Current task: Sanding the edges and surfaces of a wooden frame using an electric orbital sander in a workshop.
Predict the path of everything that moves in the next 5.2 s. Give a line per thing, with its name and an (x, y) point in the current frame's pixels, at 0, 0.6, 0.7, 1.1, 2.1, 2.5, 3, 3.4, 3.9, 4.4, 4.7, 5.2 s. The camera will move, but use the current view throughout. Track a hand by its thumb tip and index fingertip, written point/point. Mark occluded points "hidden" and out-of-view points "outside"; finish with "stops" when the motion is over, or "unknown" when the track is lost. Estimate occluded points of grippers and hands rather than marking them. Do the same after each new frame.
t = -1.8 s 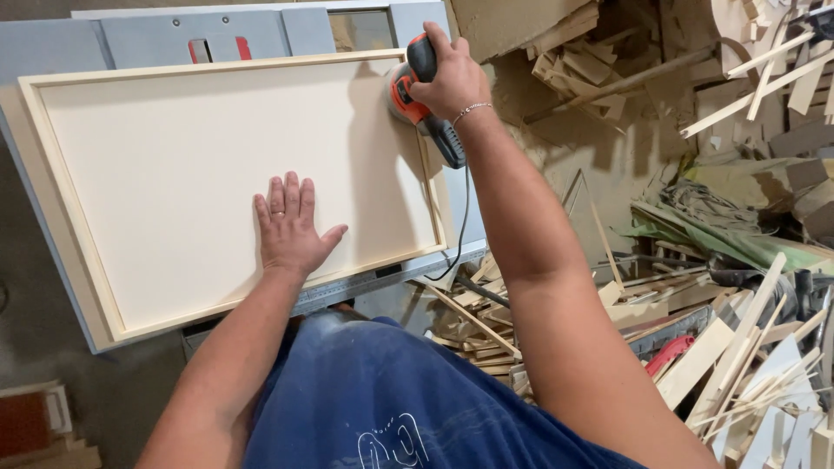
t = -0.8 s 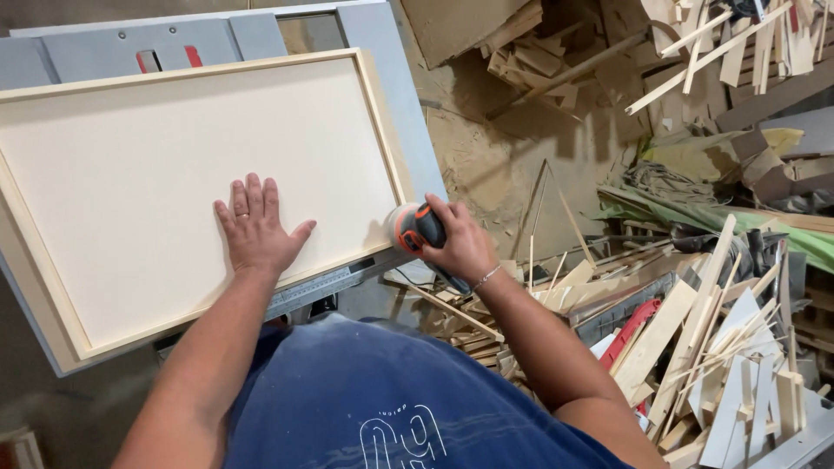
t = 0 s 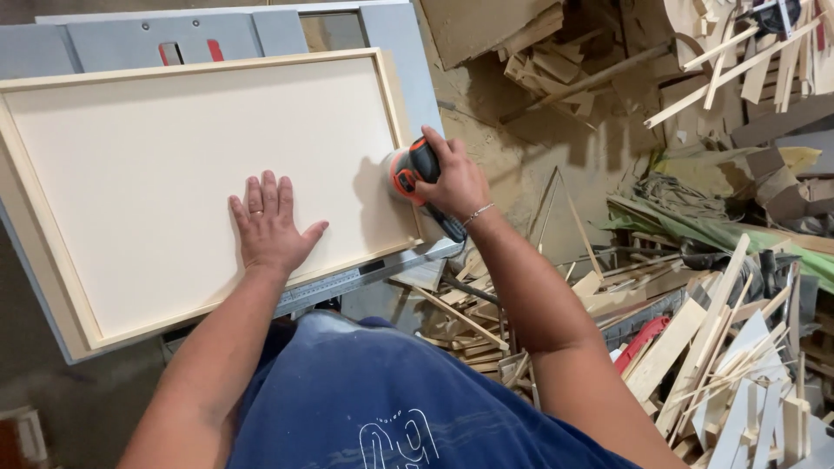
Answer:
orange and black orbital sander: (414, 176) (389, 98) (388, 90) (384, 78) (430, 218) (429, 233) (412, 162) (394, 99) (379, 52) (389, 59) (396, 101) (428, 193)
right hand: (419, 187)/(425, 128) (397, 97)/(402, 37) (395, 88)/(399, 28) (392, 72)/(395, 16) (437, 237)/(443, 181) (436, 254)/(443, 200) (416, 174)/(425, 115) (401, 98)/(409, 37) (379, 43)/outside (395, 51)/(404, 5) (407, 102)/(407, 41) (434, 206)/(440, 150)

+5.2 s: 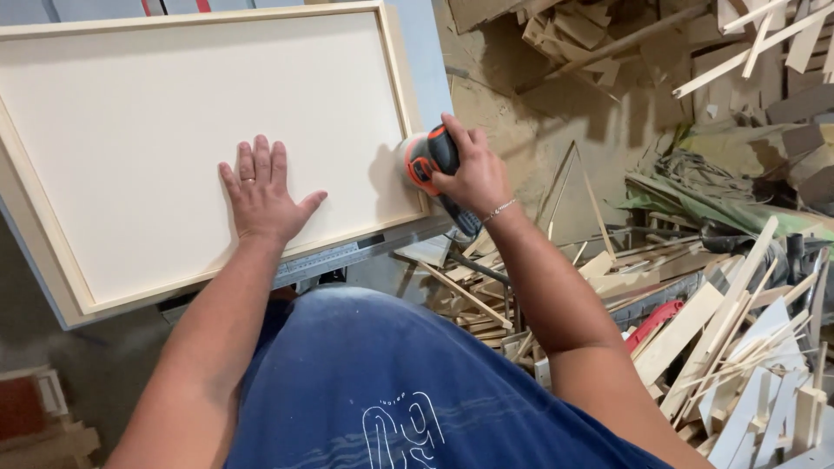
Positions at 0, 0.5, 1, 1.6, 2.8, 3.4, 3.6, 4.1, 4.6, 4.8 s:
orange and black orbital sander: (429, 163) (432, 221) (430, 227) (344, 256) (402, 224) (372, 228) (327, 248) (149, 312) (237, 289) (325, 264)
left hand: (323, 191)/(280, 148) (311, 202)/(277, 154) (102, 213)/(27, 155) (88, 222)/(17, 165) (79, 215)/(0, 155) (85, 222)/(6, 160) (87, 224)/(11, 163) (88, 225)/(10, 162) (91, 223)/(15, 160) (90, 209)/(22, 158)
right hand: (435, 178)/(443, 116) (435, 243)/(445, 184) (434, 242)/(454, 188) (342, 271)/(368, 216) (402, 235)/(438, 187) (374, 236)/(404, 185) (324, 259)/(353, 202) (152, 341)/(127, 280) (225, 308)/(234, 253) (314, 278)/(341, 224)

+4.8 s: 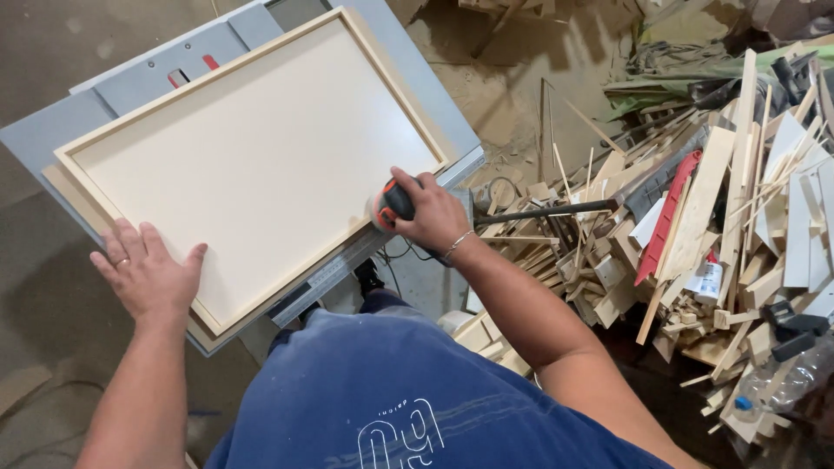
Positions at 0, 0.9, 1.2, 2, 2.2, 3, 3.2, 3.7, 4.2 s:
orange and black orbital sander: (394, 207) (427, 101) (400, 58) outside (298, 11) (175, 84) (187, 81) (273, 32) (345, 1)
left hand: (201, 242)/(141, 222) (310, 229)/(263, 210) stops
right hand: (390, 222)/(393, 171) (433, 112)/(429, 60) (404, 62)/(396, 7) outside outside (164, 76)/(133, 37) (179, 70)/(147, 31) (266, 18)/outside outside

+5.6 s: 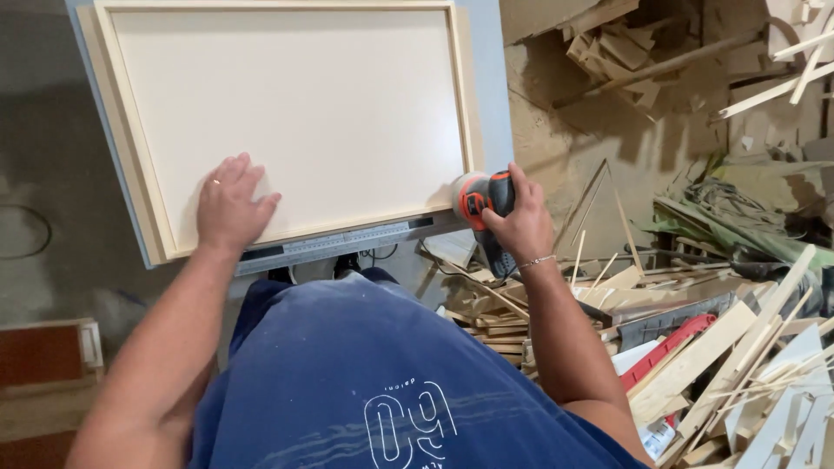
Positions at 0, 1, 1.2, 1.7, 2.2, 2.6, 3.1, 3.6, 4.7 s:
orange and black orbital sander: (483, 199) (267, 248) (199, 258) (107, 273) (64, 205) (48, 143) (57, 128) (240, 215) (489, 139)
wooden frame with pale panel: (293, 120) (293, 120) (293, 120) (293, 120) (293, 120) (293, 120) (293, 120) (293, 120) (261, 147)
left hand: (273, 198)/(253, 166) (143, 197)/(126, 158) (142, 198)/(128, 158) (130, 181)/(131, 158) (121, 245)/(98, 219) (128, 260)/(107, 214) (145, 254)/(115, 214) (144, 251)/(110, 217) (106, 235)/(124, 257)
right hand: (484, 214)/(509, 165) (271, 263)/(282, 205) (202, 275)/(205, 218) (139, 299)/(83, 243) (82, 228)/(39, 156) (56, 155)/(15, 75) (45, 139)/(21, 75) (236, 224)/(251, 153) (490, 148)/(512, 97)

